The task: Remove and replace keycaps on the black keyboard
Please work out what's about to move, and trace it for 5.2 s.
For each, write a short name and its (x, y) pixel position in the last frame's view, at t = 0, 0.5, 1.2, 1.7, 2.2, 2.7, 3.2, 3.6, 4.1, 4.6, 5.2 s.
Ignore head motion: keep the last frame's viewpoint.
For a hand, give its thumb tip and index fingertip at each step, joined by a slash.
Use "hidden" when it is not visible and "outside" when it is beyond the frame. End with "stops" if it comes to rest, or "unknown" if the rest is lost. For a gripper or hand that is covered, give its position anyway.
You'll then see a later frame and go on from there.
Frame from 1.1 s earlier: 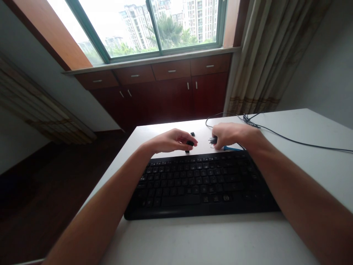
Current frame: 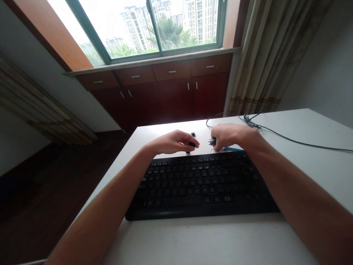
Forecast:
black tool with metal prongs: (213, 141) (213, 140) (211, 139) (213, 140) (214, 141) (209, 134) (212, 134) (210, 137) (209, 135) (207, 138) (208, 138)
thin metal stabilizer wire: (213, 150) (213, 149) hidden hidden (214, 150) (207, 146) (207, 146) (207, 146) (205, 147) (202, 146) (204, 149)
left hand: (197, 151)/(200, 147) (197, 150)/(199, 147) (197, 151)/(199, 147) (197, 150)/(199, 147) (197, 151)/(200, 147) (199, 146)/(200, 144) (204, 146)/(205, 146) (204, 150)/(206, 150) (202, 148)/(204, 147) (200, 146)/(203, 145) (197, 146)/(198, 145)
right hand: (216, 152)/(216, 145) (214, 151)/(216, 145) (212, 150)/(214, 145) (213, 154)/(216, 146) (219, 151)/(219, 146) (208, 144)/(212, 141) (214, 145)/(216, 142) (212, 148)/(214, 143) (210, 147)/(211, 143) (206, 151)/(206, 144) (207, 153)/(206, 146)

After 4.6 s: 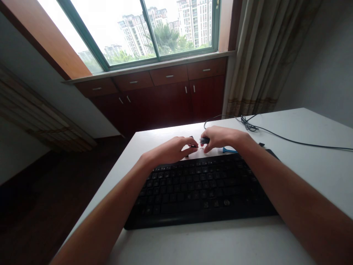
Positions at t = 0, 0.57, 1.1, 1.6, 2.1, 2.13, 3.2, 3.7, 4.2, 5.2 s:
wide black keycap: (192, 146) (189, 146) (190, 147) (190, 147) (189, 143) (190, 143) (201, 192) (202, 189) stops
black tool with metal prongs: (205, 141) (206, 141) (206, 141) (206, 141) (209, 129) (209, 129) (236, 197) (235, 177) (231, 182) (229, 187)
thin metal stabilizer wire: (201, 149) (203, 152) hidden hidden hidden hidden (208, 187) (211, 182) (208, 182) hidden
left hand: (198, 150)/(201, 148) (195, 149)/(197, 149) (195, 150)/(197, 149) (195, 151)/(196, 149) (195, 150)/(197, 144) (195, 150)/(197, 143) (209, 201)/(206, 189) (207, 198)/(207, 184) (208, 198)/(206, 184) (207, 196)/(212, 180)
right hand: (205, 154)/(204, 147) (206, 156)/(204, 149) (207, 157)/(207, 150) (207, 157)/(207, 150) (206, 144)/(207, 140) (205, 144)/(206, 140) (215, 192)/(207, 191) (211, 178)/(209, 177) (209, 184)/(207, 183) (211, 186)/(200, 185)

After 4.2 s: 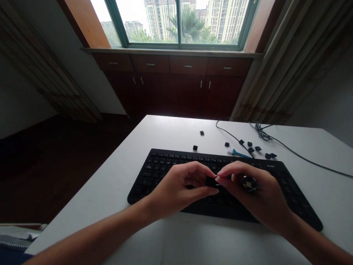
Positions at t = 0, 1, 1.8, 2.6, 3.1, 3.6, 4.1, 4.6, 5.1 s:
wide black keycap: (212, 182) (213, 182) (212, 174) (210, 167) (212, 170) (214, 177) (215, 180) (215, 178) (217, 182)
black tool with metal prongs: (248, 183) (245, 188) (244, 192) (262, 165) (245, 178) (244, 186) (249, 190) (272, 220) (260, 232)
thin metal stabilizer wire: (216, 178) hidden hidden (230, 150) (216, 165) (216, 174) (217, 176) (235, 196) (233, 204)
left hand: (219, 194)/(216, 180) (219, 191)/(224, 177) (215, 182)/(220, 166) (211, 178)/(214, 160) (212, 180)/(217, 164) (215, 187)/(220, 173) (216, 189)/(220, 177) (217, 186)/(220, 174) (219, 191)/(223, 179)
right hand: (222, 180)/(221, 178) (223, 183)/(214, 179) (222, 187)/(216, 174) (237, 159)/(234, 153) (224, 177)/(218, 169) (226, 182)/(218, 177) (231, 183)/(222, 180) (259, 202)/(247, 206) (256, 207)/(240, 209)

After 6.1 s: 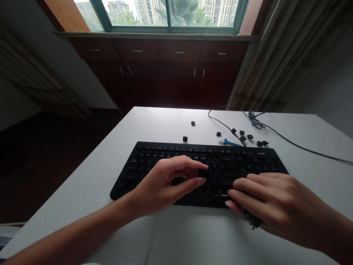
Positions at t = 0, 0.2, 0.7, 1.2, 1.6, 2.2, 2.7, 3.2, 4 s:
wide black keycap: (203, 174) (203, 173) (203, 173) (178, 135) (186, 143) (145, 110) (155, 117) (174, 136) (180, 144)
black tool with metal prongs: (253, 219) (253, 221) (252, 218) (249, 219) (248, 216) (249, 207) (260, 181) (282, 138) (301, 135)
thin metal stabilizer wire: (224, 195) (223, 195) (221, 195) (218, 198) (218, 198) (218, 197) (226, 173) (262, 133) (287, 132)
left hand: (203, 184)/(209, 171) (203, 183)/(210, 170) (204, 183)/(210, 170) (179, 141)/(180, 132) (185, 149)/(187, 139) (145, 113)/(143, 112) (154, 119)/(156, 118) (176, 139)/(175, 135) (178, 140)/(183, 137)
right hand: (236, 200)/(240, 206) (235, 204)/(241, 207) (233, 200)/(239, 206) (240, 196)/(235, 205) (237, 196)/(229, 204) (239, 201)/(229, 205) (240, 180)/(238, 178) (266, 138)/(266, 137) (287, 135)/(295, 135)

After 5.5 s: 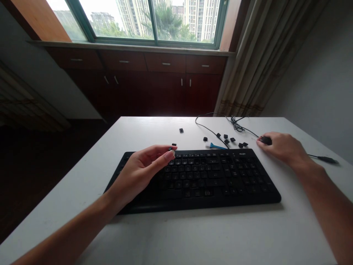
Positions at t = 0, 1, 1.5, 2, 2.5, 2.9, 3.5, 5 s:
wide black keycap: (172, 152) (184, 172) (195, 182) (199, 191) (203, 194) (204, 194) (204, 194) (201, 193)
black tool with metal prongs: (266, 140) (230, 174) (221, 196) (239, 195) (235, 208) (237, 205) (236, 203) (233, 203)
left hand: (172, 156)/(175, 150) (185, 179)/(188, 167) (191, 188)/(202, 178) (194, 198)/(202, 190) (193, 200)/(202, 197) (193, 201)/(200, 198) (192, 201)/(200, 199) (196, 208)/(197, 194)
right hand: (259, 142)/(261, 141) (220, 168)/(213, 160) (207, 191)/(198, 184) (221, 193)/(211, 188) (219, 199)/(209, 196) (218, 199)/(214, 198) (219, 197)/(218, 198) (217, 197)/(208, 196)

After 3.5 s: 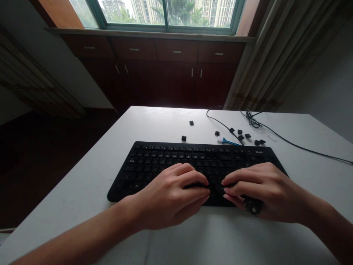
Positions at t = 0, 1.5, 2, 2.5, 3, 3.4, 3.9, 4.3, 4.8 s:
black tool with metal prongs: (253, 205) (250, 205) (251, 201) (251, 205) (280, 157) (280, 173) (250, 186) (266, 174) (247, 209)
left hand: (203, 197)/(211, 196) (207, 205)/(208, 191) (207, 203)/(208, 192) (207, 203)/(207, 192) (207, 202)/(206, 193) (203, 196)/(205, 192) (202, 193)/(205, 192) (201, 192)/(207, 190) (207, 208)/(220, 191)
right hand: (233, 196)/(231, 197) (231, 196)/(221, 194) (232, 195)/(222, 195) (231, 197)/(228, 199) (255, 150)/(272, 189) (233, 159)/(259, 202) (219, 173)/(249, 204) (220, 169)/(247, 199) (225, 195)/(224, 192)

